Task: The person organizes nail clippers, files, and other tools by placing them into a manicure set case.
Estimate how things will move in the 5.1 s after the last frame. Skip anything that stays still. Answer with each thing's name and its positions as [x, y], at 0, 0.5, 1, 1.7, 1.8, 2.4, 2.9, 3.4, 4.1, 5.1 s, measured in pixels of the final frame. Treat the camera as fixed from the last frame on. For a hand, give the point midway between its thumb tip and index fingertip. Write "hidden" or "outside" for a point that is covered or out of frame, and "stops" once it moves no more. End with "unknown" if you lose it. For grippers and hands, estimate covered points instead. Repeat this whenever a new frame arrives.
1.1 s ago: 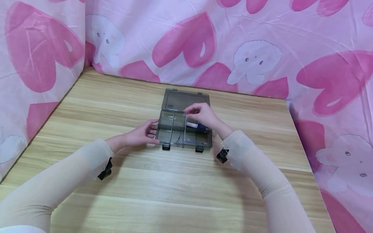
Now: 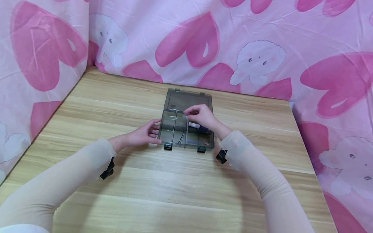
clear false nail tip: [236, 148] [236, 148] [236, 148] [236, 148] [236, 148] [236, 148] [236, 148] [236, 148] [236, 146] [238, 137]
right hand: [186, 115] [186, 115] [192, 112] [215, 119] [219, 121] [239, 134] [240, 145] [240, 149] [238, 148] [240, 138]

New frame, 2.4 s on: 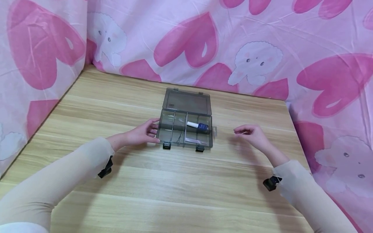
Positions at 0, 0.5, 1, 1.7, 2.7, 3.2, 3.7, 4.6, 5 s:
clear false nail tip: [234, 145] [234, 145] [234, 145] [234, 146] [236, 137] [233, 133] [230, 129] [220, 122] [213, 119]
right hand: [236, 133] [238, 144] [237, 148] [236, 148] [238, 138] [235, 133] [232, 129] [221, 123] [214, 120]

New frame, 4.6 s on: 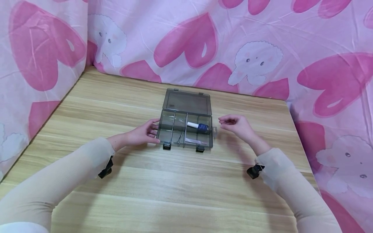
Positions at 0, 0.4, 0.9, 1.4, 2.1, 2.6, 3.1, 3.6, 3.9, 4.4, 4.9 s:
clear false nail tip: [220, 122] [213, 120] [203, 116] [197, 114] [187, 113] [185, 113] [183, 114] [182, 114] [182, 115] [180, 118] [180, 118]
right hand: [221, 123] [214, 120] [205, 117] [198, 114] [189, 113] [186, 113] [184, 114] [183, 114] [183, 113] [184, 113] [192, 115]

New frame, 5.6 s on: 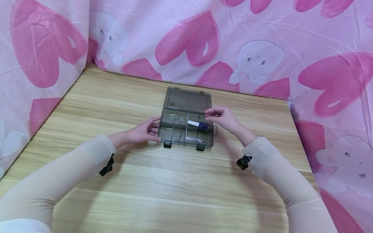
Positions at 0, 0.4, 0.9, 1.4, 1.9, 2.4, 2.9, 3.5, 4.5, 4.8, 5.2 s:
clear false nail tip: hidden [241, 149] [241, 149] [241, 149] [241, 149] [241, 149] [241, 149] [239, 148] [236, 139] [235, 136] [234, 134]
right hand: [206, 115] [215, 118] [229, 127] [238, 138] [245, 147] [242, 149] [242, 150] [240, 149] [239, 140] [237, 137] [236, 135]

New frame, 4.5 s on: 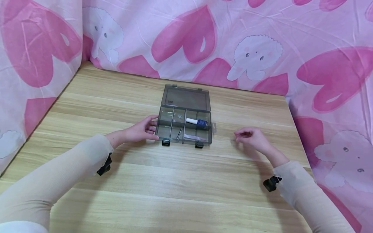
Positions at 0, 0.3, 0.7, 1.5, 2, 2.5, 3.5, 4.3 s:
clear false nail tip: [235, 136] [234, 133] [232, 131] [225, 124] [217, 119] [209, 115] [193, 110] [184, 110]
right hand: [237, 138] [236, 135] [235, 132] [227, 125] [219, 120] [210, 115] [194, 110] [185, 110]

